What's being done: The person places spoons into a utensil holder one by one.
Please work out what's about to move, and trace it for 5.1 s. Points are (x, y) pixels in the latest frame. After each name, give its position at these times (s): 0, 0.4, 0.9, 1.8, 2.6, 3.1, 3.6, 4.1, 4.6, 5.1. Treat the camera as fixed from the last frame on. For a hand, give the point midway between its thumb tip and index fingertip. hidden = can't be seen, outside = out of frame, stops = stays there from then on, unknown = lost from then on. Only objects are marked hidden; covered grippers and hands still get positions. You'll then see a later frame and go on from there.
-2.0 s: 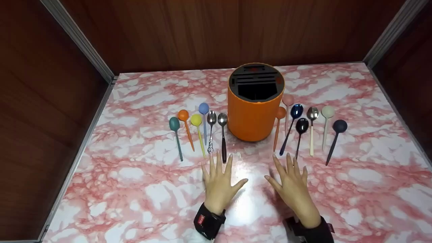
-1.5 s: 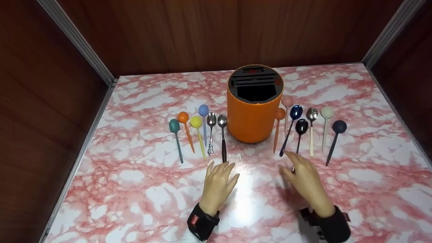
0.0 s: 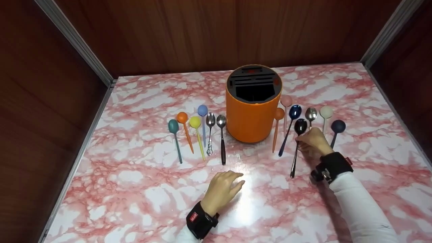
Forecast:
black metal spoon: (297, 144) (298, 145) (296, 145) (292, 145) (284, 150) (285, 149) (288, 146) (288, 136) (291, 123) (291, 110)
left hand: (247, 176) (250, 178) (251, 178) (270, 162) (280, 169) (281, 169) (283, 166) (283, 158) (284, 147) (282, 135)
right hand: (300, 139) (299, 138) (299, 137) (296, 137) (290, 142) (291, 140) (295, 136) (295, 124) (297, 112) (296, 98)

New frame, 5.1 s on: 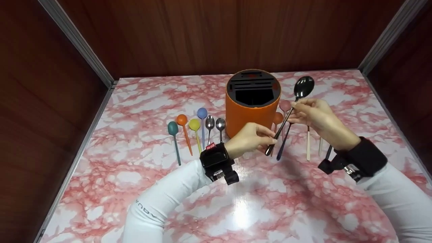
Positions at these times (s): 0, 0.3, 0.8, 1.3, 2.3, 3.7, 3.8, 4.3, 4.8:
black metal spoon: (289, 115) (288, 110) (290, 100) (289, 92) (291, 68) (290, 61) (289, 62) (278, 74) (274, 79)
left hand: (280, 139) (278, 134) (277, 124) (275, 117) (272, 97) (239, 133) (239, 137) (240, 150) (238, 153)
right hand: (295, 103) (294, 99) (296, 90) (296, 82) (296, 59) (293, 56) (291, 58) (282, 67) (277, 74)

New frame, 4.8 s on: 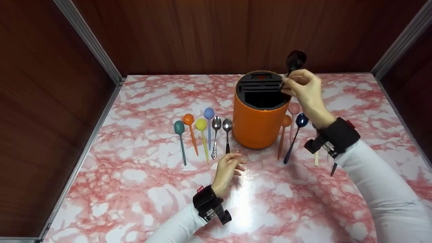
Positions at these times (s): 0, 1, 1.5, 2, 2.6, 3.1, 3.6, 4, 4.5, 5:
left hand: (245, 156) (243, 160) (243, 161) (244, 162) (247, 163) (248, 164) (249, 166) (250, 166) (251, 167) (254, 168)
right hand: (289, 76) (290, 78) (294, 77) (304, 82) (310, 101) (309, 110) (306, 121) (304, 127) (299, 130) (302, 130)

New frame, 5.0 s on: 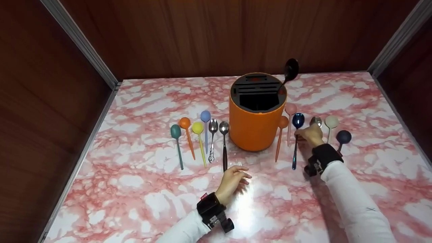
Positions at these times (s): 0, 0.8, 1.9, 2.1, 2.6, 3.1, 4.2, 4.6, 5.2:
shiny blue metal spoon: (296, 140) (297, 140) (287, 151) (286, 153) (282, 159) (280, 159) (282, 156) (285, 148) (288, 138)
left hand: (251, 171) (255, 170) (266, 167) (268, 168) (275, 173) (279, 177) (279, 176) (281, 170) (280, 159)
right hand: (299, 131) (300, 131) (293, 141) (291, 143) (287, 148) (285, 150) (289, 145) (291, 137) (296, 125)

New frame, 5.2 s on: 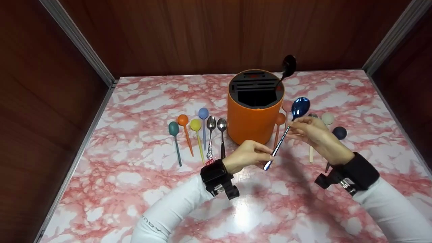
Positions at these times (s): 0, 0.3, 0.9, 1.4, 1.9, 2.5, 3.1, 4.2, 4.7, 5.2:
shiny blue metal spoon: (286, 133) (286, 125) (289, 109) (292, 94) (298, 82) (306, 69) (308, 67) (288, 85) (284, 88) (281, 91)
left hand: (278, 155) (276, 147) (274, 130) (271, 116) (260, 111) (253, 124) (248, 138) (250, 147) (249, 150) (249, 153)
right hand: (293, 121) (295, 113) (297, 97) (302, 84) (306, 76) (315, 62) (315, 61) (293, 79) (288, 84) (288, 85)

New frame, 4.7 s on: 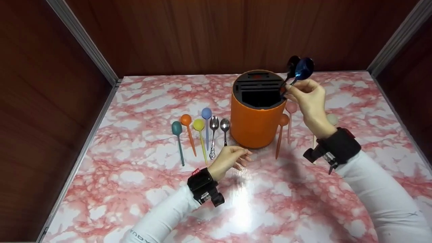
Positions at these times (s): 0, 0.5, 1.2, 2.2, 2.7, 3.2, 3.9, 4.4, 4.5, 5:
shiny blue metal spoon: (288, 89) (285, 92) (278, 90) stops
left hand: (253, 151) (252, 154) (253, 156) (251, 159) (254, 160) (255, 162) (256, 163) (257, 166) stops
right hand: (292, 84) (292, 86) (308, 92) (315, 110) (317, 119) (319, 125) (317, 131) (315, 134) (313, 135) (310, 137)

